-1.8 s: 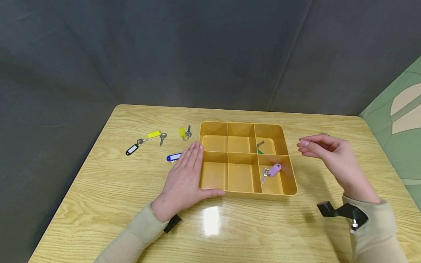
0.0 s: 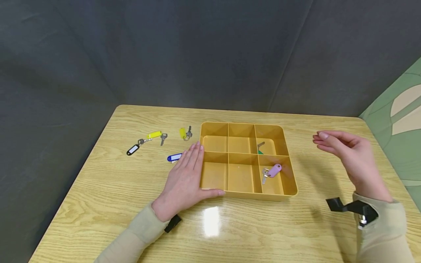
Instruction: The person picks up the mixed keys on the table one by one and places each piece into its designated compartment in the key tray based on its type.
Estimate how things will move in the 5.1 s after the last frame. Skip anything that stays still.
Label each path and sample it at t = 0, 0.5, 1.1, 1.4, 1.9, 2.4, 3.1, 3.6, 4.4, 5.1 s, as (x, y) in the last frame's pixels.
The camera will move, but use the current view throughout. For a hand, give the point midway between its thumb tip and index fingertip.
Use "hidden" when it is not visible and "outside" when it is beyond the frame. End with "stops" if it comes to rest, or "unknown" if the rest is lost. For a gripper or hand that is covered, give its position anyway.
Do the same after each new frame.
right hand: (324, 136) (329, 134) (337, 131) (342, 130) (344, 129) (344, 130) (342, 128) (335, 131) (329, 135) (328, 139)

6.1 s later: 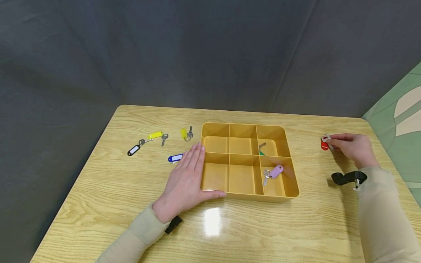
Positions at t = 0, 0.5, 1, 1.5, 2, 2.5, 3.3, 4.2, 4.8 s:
keys with red tag: (326, 142) (326, 142) (326, 142) (326, 143) (327, 142) (325, 139) (322, 129) (317, 127) (312, 126)
right hand: (332, 139) (332, 139) (333, 139) (334, 139) (335, 136) (333, 132) (332, 125) (327, 123) (323, 122)

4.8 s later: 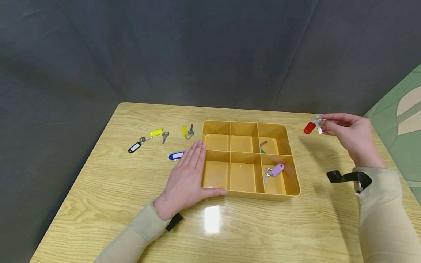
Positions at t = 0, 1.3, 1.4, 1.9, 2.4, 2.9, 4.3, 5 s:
keys with red tag: (314, 125) (306, 125) (304, 123) (299, 121) (295, 121) (291, 121) (272, 123) (257, 126)
right hand: (325, 120) (316, 120) (315, 120) (311, 118) (307, 117) (303, 118) (283, 119) (266, 123)

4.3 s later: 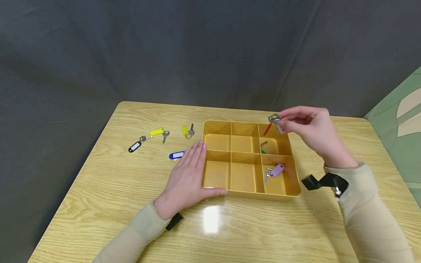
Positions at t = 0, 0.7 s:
keys with red tag: (273, 123) (258, 126)
right hand: (284, 120) (267, 123)

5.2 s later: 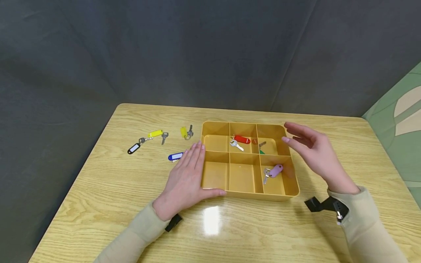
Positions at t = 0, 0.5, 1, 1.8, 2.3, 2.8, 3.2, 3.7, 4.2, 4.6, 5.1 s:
right hand: (290, 132) (289, 142) (285, 157) (284, 169) (282, 170) unknown

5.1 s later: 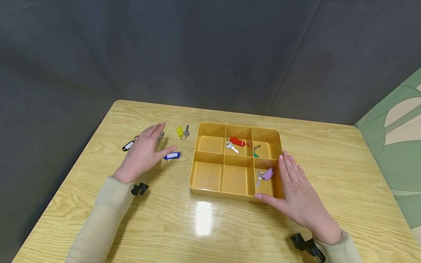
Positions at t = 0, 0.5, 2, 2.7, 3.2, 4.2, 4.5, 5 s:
left hand: (175, 135) (180, 145) (181, 158) (179, 156) (179, 156) (180, 154) (181, 154) (181, 150)

